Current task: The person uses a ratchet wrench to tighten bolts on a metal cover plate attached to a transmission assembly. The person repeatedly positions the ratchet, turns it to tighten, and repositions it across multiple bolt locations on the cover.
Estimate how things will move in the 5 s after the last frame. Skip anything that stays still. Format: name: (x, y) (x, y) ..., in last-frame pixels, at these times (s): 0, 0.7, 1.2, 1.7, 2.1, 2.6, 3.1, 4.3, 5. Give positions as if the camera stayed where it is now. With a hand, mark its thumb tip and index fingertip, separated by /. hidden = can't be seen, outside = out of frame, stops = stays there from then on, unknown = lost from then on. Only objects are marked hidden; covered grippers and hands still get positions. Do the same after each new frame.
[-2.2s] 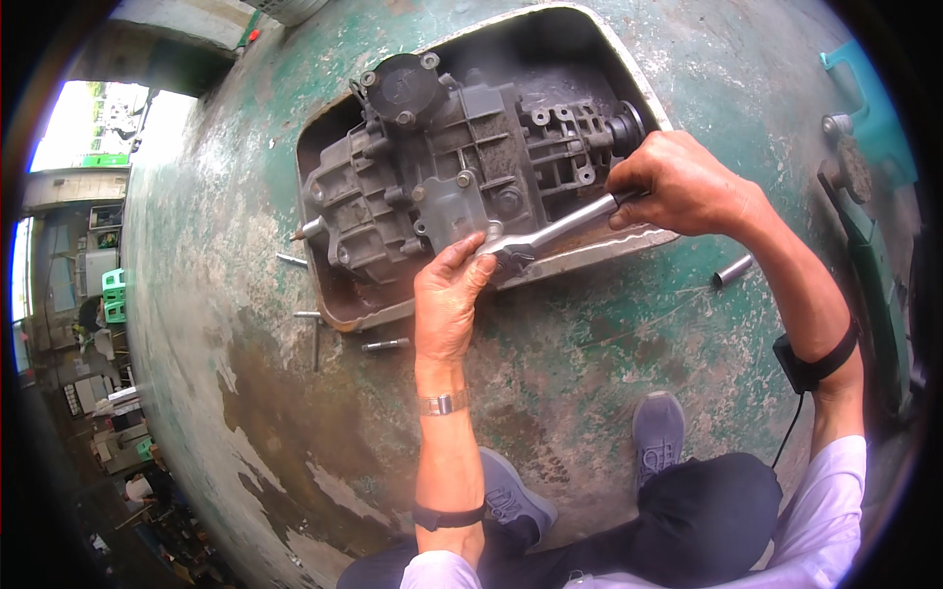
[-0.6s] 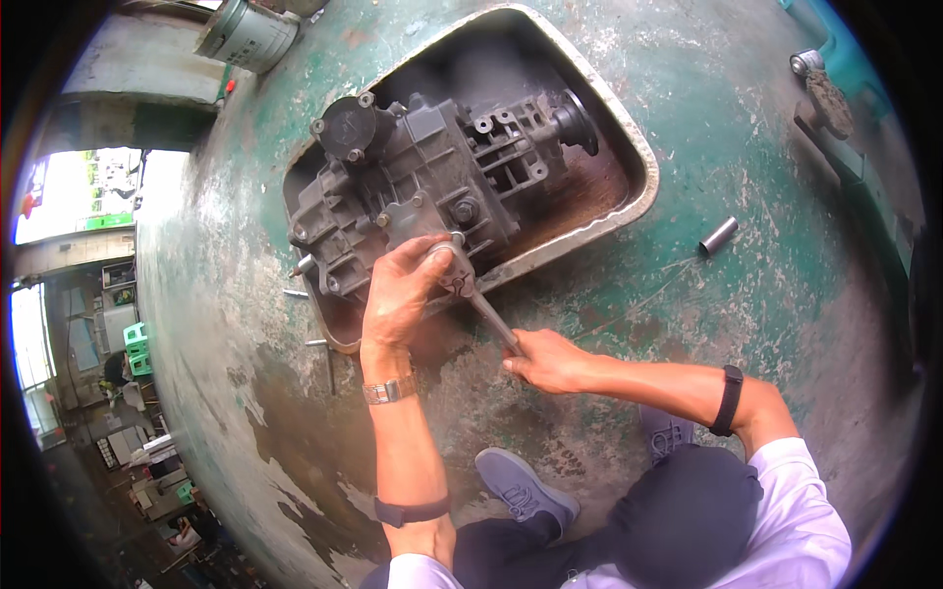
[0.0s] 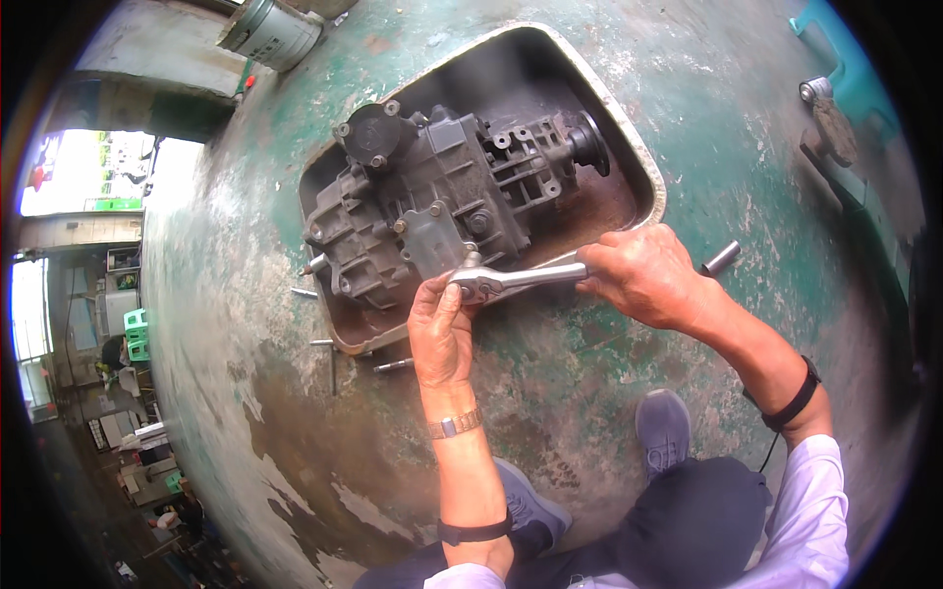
chrome ratchet wrench: (536, 275) (506, 212) (511, 210) (524, 304) (494, 322) (545, 276) (521, 219) (501, 318) (528, 248)
left hand: (453, 287)/(451, 275) (450, 275)/(456, 259) (451, 269)/(458, 255) (458, 255)/(456, 245) (459, 256)/(460, 245) (460, 289)/(456, 278) (458, 271)/(460, 263) (461, 254)/(459, 245) (466, 282)/(459, 274)
right hand: (587, 286)/(607, 271) (552, 190)/(540, 167) (559, 183)/(549, 161) (543, 339)/(562, 335) (508, 378)/(516, 373) (599, 278)/(603, 260) (568, 191)/(560, 171) (515, 364)/(524, 366) (583, 231)/(593, 219)

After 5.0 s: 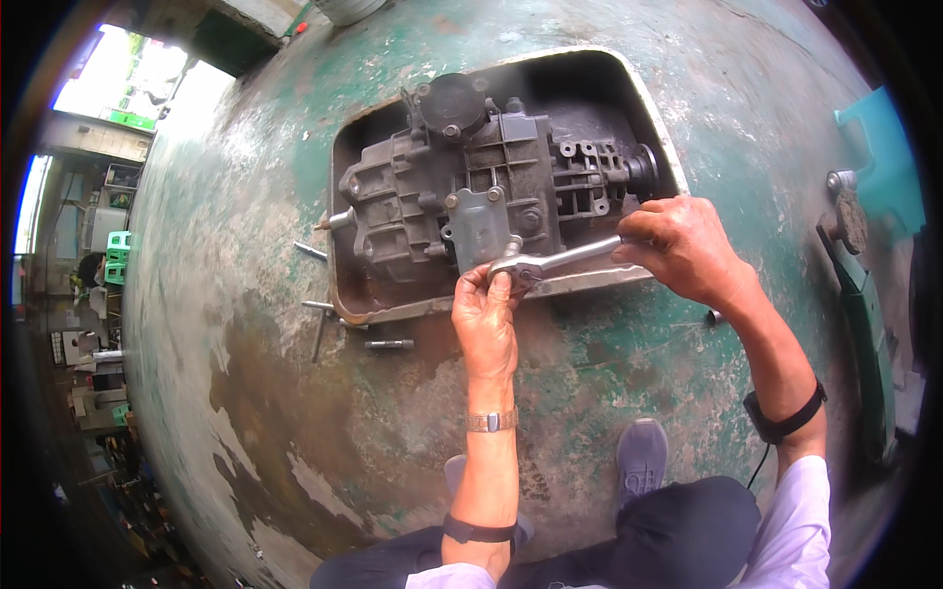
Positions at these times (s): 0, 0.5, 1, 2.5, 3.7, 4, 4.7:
chrome ratchet wrench: (575, 255) (566, 213) (560, 296) (566, 217) (551, 308) (587, 280) (560, 217)
left hand: (504, 273)/(496, 265) (506, 248)/(500, 252) (514, 250)/(499, 239) (499, 255)/(500, 260) (502, 266)/(494, 253) (517, 295)/(506, 286) (502, 259)/(503, 259)
right hand: (631, 252)/(642, 243) (612, 196)/(611, 173) (581, 330)/(593, 342) (616, 202)/(612, 175) (564, 349)/(578, 346) (629, 284)/(645, 261) (601, 199)/(603, 172)

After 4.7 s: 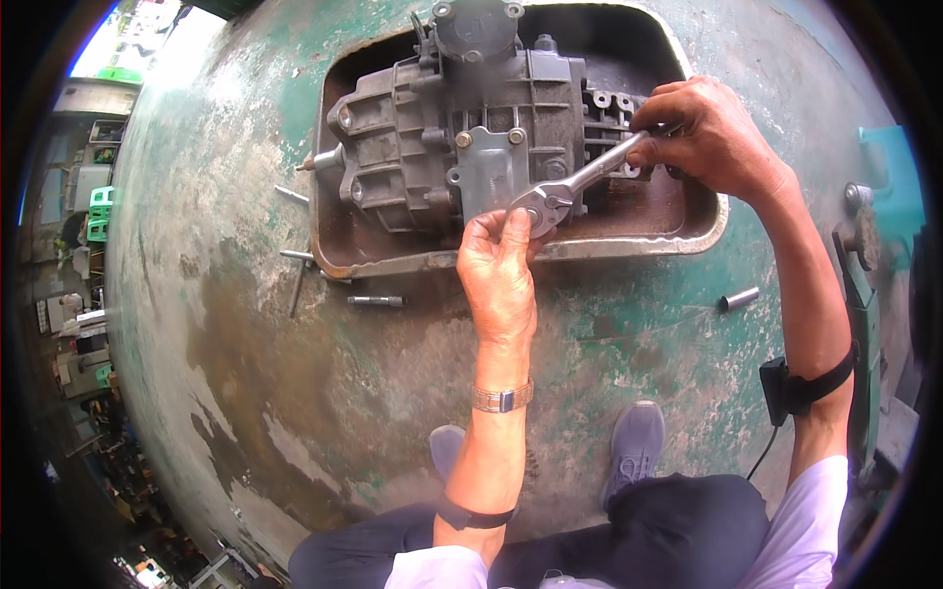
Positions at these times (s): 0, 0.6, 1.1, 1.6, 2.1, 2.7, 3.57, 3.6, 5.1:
chrome ratchet wrench: (592, 172) (572, 268) (546, 308) (605, 228) (598, 177) (592, 166) (607, 206) (610, 206) (591, 247)
left hand: (518, 213)/(517, 214) (543, 214)/(521, 201) (472, 257)/(483, 243) (532, 248)/(521, 224) (537, 226)/(522, 215) (531, 212)/(518, 204) (536, 215)/(530, 196) (536, 215)/(530, 197) (521, 211)/(512, 201)
right hand: (641, 160)/(645, 130) (574, 297)/(581, 309) (561, 341)/(582, 335) (651, 241)/(657, 219) (646, 163)/(641, 144) (640, 154)/(638, 136) (648, 220)/(656, 193) (649, 218)/(658, 192) (624, 287)/(630, 278)

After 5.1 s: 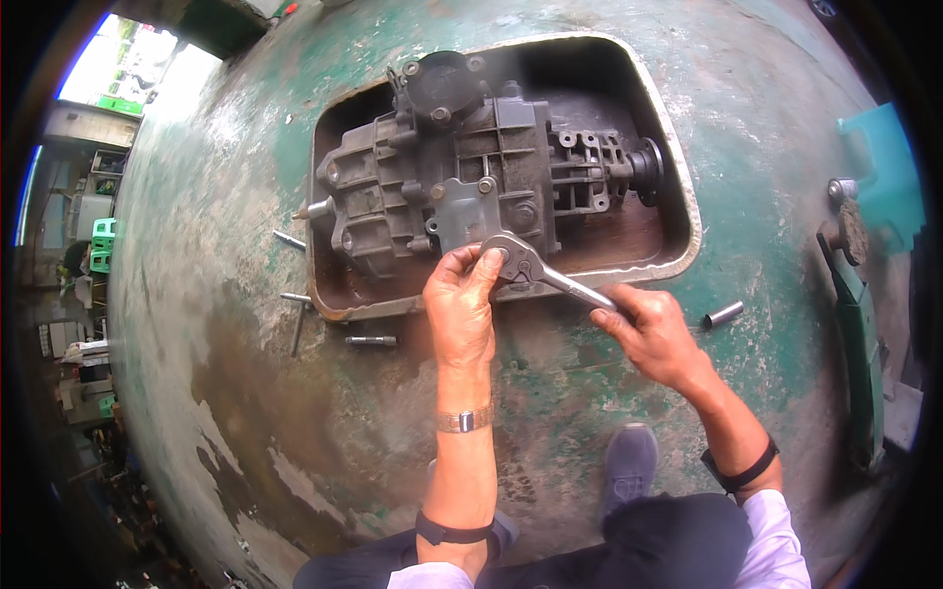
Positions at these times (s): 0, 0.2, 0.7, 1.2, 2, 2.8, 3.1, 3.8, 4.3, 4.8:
chrome ratchet wrench: (563, 283) (569, 253) (575, 255) (510, 320) (569, 228) (549, 307) (562, 208) (490, 323) (565, 207) (533, 306)
right hand: (597, 318)/(604, 308) (620, 263)/(626, 237) (622, 268)/(635, 252) (496, 376)/(500, 369) (625, 223)/(635, 196) (575, 364)/(581, 358) (640, 179)/(645, 163) (478, 398)/(486, 375) (638, 191)/(643, 174) (561, 364)/(575, 352)

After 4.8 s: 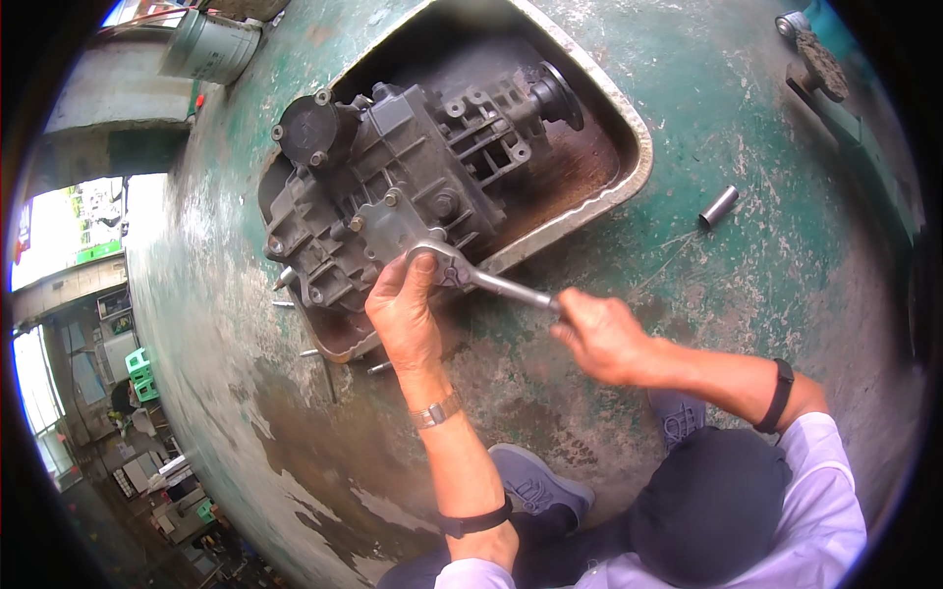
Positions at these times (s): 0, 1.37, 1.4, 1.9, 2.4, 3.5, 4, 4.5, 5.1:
chrome ratchet wrench: (498, 286) (471, 320) (466, 322) (504, 202) (521, 267) (523, 241) (502, 294) (499, 191) (493, 309)
left hand: (422, 256)/(421, 244) (425, 250)/(420, 239) (424, 251)/(420, 240) (425, 244)/(422, 238) (448, 248)/(451, 276) (448, 245)/(443, 261) (437, 248)/(437, 263) stops
right hand: (554, 329)/(564, 311) (518, 399)/(527, 376) (506, 413)/(516, 389) (585, 165)/(595, 143) (579, 306)/(589, 297) (596, 247)/(602, 244) (553, 371)/(567, 364) (581, 126)/(571, 121) (528, 379)/(534, 369)

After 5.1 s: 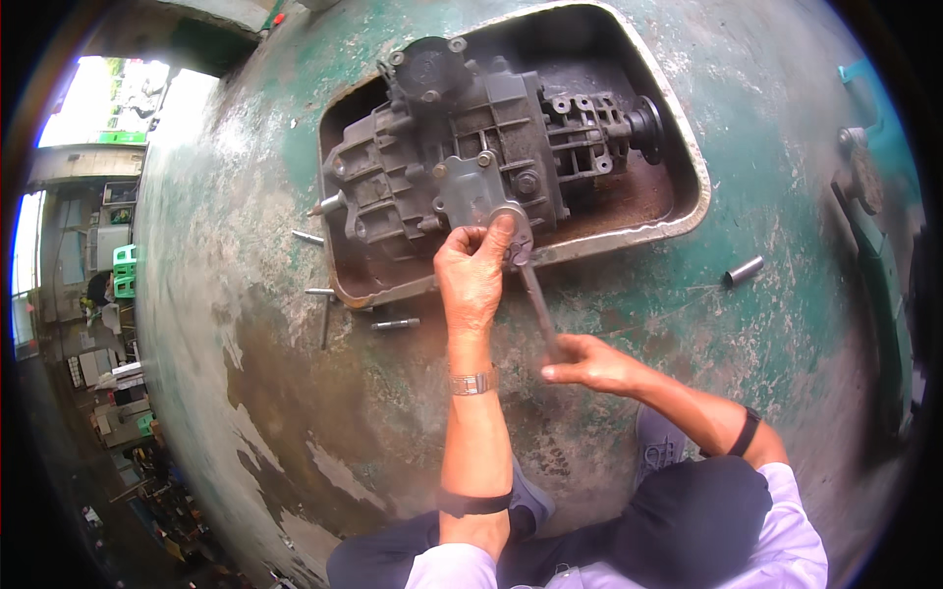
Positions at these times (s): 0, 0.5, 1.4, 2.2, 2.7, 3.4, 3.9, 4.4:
chrome ratchet wrench: (533, 294) (582, 178) (585, 202) (547, 278) (585, 207) (557, 261) (566, 247) (578, 173)
left hand: (506, 217)/(499, 237) (525, 215)/(513, 240) (515, 221)/(505, 243) (509, 222)/(502, 243) (521, 219)/(504, 243) (500, 228)/(492, 233) (496, 233)/(488, 216) (515, 214)/(493, 196)
right hand: (542, 372)/(546, 365) (646, 145)/(644, 137) (660, 195)/(670, 179) (562, 346)/(568, 342) (647, 202)/(651, 198) (596, 302)/(608, 295) (616, 272)/(636, 261) (644, 168)/(648, 136)

